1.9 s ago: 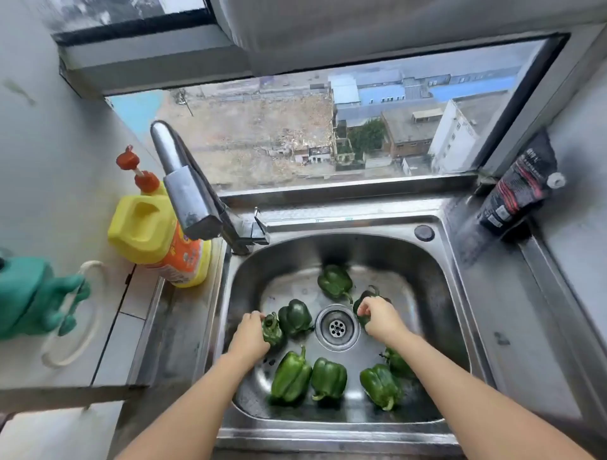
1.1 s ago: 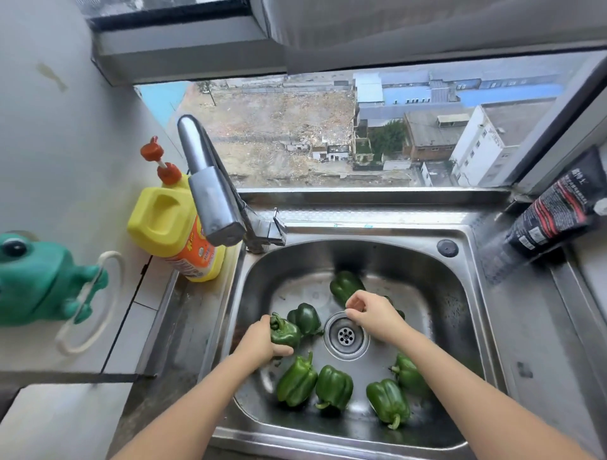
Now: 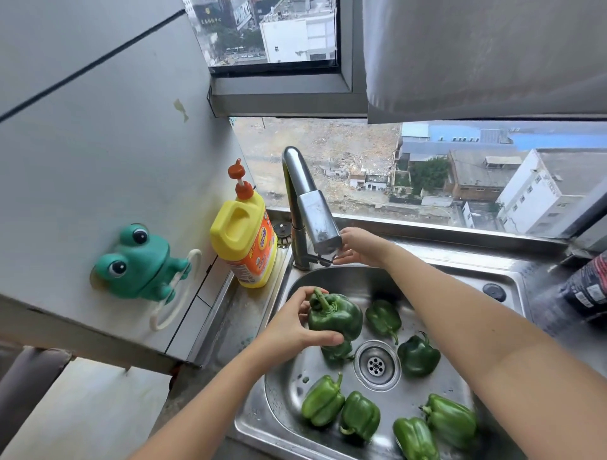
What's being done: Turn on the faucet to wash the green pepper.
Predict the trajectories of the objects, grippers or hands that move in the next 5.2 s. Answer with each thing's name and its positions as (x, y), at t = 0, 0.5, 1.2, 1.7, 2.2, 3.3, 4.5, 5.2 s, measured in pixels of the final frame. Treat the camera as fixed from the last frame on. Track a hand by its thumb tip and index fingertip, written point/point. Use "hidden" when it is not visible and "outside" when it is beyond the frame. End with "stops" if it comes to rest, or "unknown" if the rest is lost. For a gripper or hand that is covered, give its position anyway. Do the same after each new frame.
green bell pepper: (335, 316) (325, 309) (324, 294) (329, 295) (323, 306) (311, 317) (321, 291) (319, 295)
chrome faucet lever: (329, 257) (336, 254) (336, 254) (336, 254) (339, 245) (327, 259) hidden hidden
left hand: (342, 345)/(330, 298) (342, 331)/(323, 288) (310, 264)/(325, 270) (320, 269)/(336, 272) (315, 279)/(335, 295) (299, 290)/(321, 303) (330, 275)/(322, 264) (318, 271)/(332, 274)
right hand: (334, 248)/(330, 246) (337, 266)/(334, 272) (323, 268)/(316, 272) (343, 273)/(330, 262) (337, 246)/(342, 237) (330, 273)/(335, 253) (327, 259)/(312, 272) (324, 267)/(322, 256)

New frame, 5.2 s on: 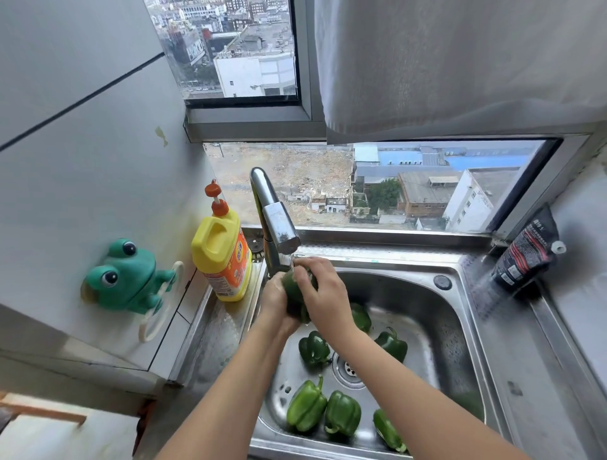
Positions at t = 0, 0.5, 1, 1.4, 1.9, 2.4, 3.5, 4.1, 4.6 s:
green bell pepper: (298, 292) (294, 277) (294, 276) (295, 279) (309, 279) (313, 277) (304, 279) (295, 305) (296, 302)
left hand: (295, 272)/(308, 273) (290, 260)/(302, 261) (301, 260)/(298, 252) (292, 246)/(289, 245) (300, 252)/(316, 259) (318, 256)/(310, 231) (296, 262)/(313, 265) (299, 282)/(314, 295) (298, 293)/(306, 296)
right hand: (300, 266)/(297, 258) (289, 261)/(294, 253) (297, 252)/(291, 254) (296, 277)/(287, 254) (300, 250)/(299, 254) (310, 244)/(297, 252) (313, 255)/(304, 252) (303, 282)/(290, 280) (307, 279)/(299, 253)

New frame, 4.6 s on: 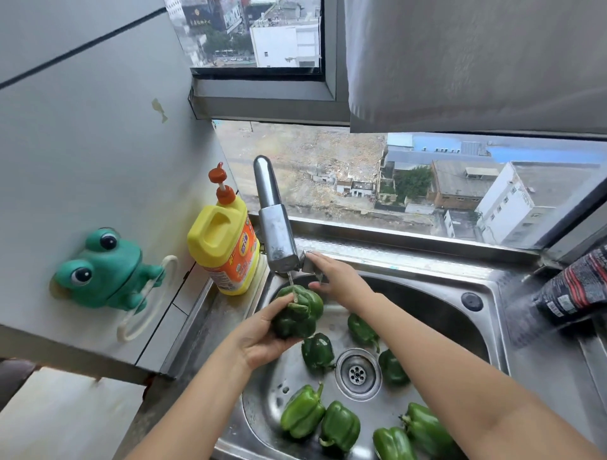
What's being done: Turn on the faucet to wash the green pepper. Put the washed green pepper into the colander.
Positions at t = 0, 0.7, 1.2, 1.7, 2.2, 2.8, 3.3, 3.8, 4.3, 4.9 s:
green bell pepper: (297, 312) (302, 310) (315, 305) (300, 306) (298, 307) (348, 357) (453, 448) outside outside outside
chrome faucet lever: (308, 262) (312, 257) (317, 250) (303, 242) (313, 244) (310, 250) stops
left hand: (299, 303)/(309, 305) (299, 280)/(315, 299) (306, 278)/(330, 292) (294, 287)/(313, 296) (310, 319)/(308, 289) (349, 432)/(362, 329) (342, 442)/(403, 388) outside outside outside
right hand: (314, 282)/(308, 253) (323, 246)/(318, 253) (310, 254)/(317, 251) (307, 245)/(307, 234) (314, 259)/(324, 244) (319, 393)/(345, 379) outside outside unknown

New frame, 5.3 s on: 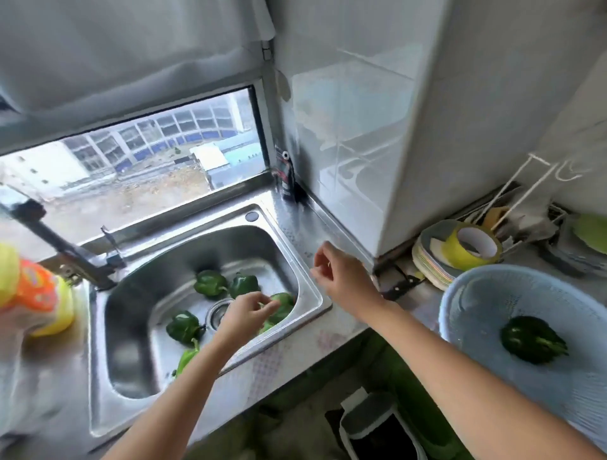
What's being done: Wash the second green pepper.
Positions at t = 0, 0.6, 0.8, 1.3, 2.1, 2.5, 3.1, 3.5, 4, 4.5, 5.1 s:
dark green bell pepper: (244, 286) (244, 286) (240, 293) (240, 309) (141, 301) (127, 305) (126, 300) (119, 289) (110, 276) (120, 277) (107, 270)
chrome faucet lever: (113, 249) (113, 249) (113, 249) (113, 249) (113, 249) (105, 244) (103, 248) (66, 220) stops
left hand: (280, 302)/(275, 309) (131, 352)/(134, 349) (127, 353)/(131, 349) (126, 338)/(131, 338) (109, 274)/(135, 281) (95, 274)/(120, 283) (84, 277)/(117, 280) (81, 274)/(108, 269) (79, 256)/(89, 249) (97, 259)/(111, 253) (71, 249)/(94, 257)
right hand: (312, 271)/(318, 266) (234, 287)/(240, 269) (220, 284)/(245, 267) (221, 309)/(231, 293) (90, 245)/(110, 237) (93, 235)/(104, 245) (120, 243)/(124, 251) (92, 272)/(93, 265) (85, 262)/(78, 248) (80, 270)/(69, 264) (84, 257)/(61, 254)

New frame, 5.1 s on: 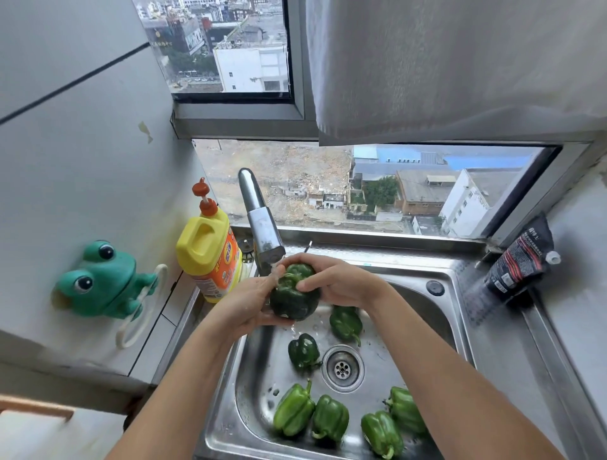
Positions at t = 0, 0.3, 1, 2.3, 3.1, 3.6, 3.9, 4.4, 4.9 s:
dark green bell pepper: (295, 292) (296, 301) (263, 288) (276, 284) (282, 283) (269, 280) (275, 286) (263, 274) (296, 278)
left hand: (286, 269)/(297, 284) (297, 287)/(303, 286) (267, 271)/(285, 269) (271, 256)/(288, 264) (266, 257)/(286, 259) (249, 249)/(276, 255) (261, 257)/(274, 260) (268, 248)/(280, 253) (282, 259)/(293, 258)
right hand: (295, 290)/(277, 270) (286, 264)/(287, 276) (259, 283)/(254, 269) (267, 259)/(268, 255) (266, 273)/(270, 270) (264, 272)/(264, 253) (265, 255)/(270, 265) (263, 263)/(263, 252) (292, 250)/(283, 252)

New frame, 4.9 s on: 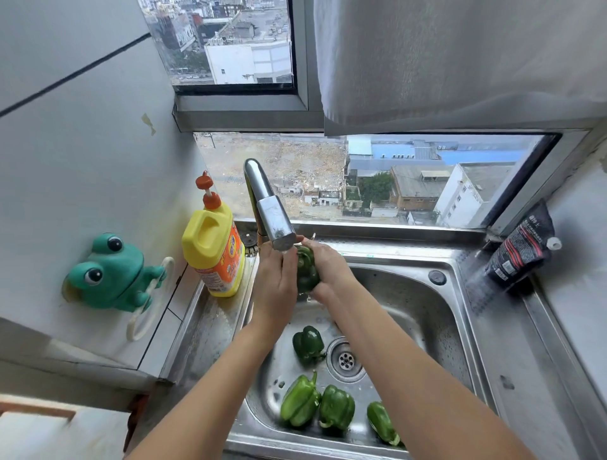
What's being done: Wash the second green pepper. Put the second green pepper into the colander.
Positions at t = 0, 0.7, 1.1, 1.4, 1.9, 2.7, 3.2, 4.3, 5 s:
dark green bell pepper: (303, 268) (293, 289) (295, 304) (295, 297) (286, 294) (331, 333) (407, 355) outside outside
chrome faucet lever: (312, 237) (312, 237) (307, 246) (299, 243) (289, 233) (295, 252) (295, 252) hidden hidden
left hand: (290, 248)/(300, 249) (293, 266)/(304, 276) (311, 315)/(298, 288) (310, 320)/(296, 280) (297, 325)/(290, 276) (339, 366)/(329, 307) (370, 354)/(379, 301) outside outside
right hand: (298, 240)/(289, 243) (303, 254)/(296, 253) (294, 253)/(306, 240) (300, 243)/(301, 237) (293, 238)/(293, 228) (330, 339)/(326, 315) (389, 366)/(412, 348) outside outside

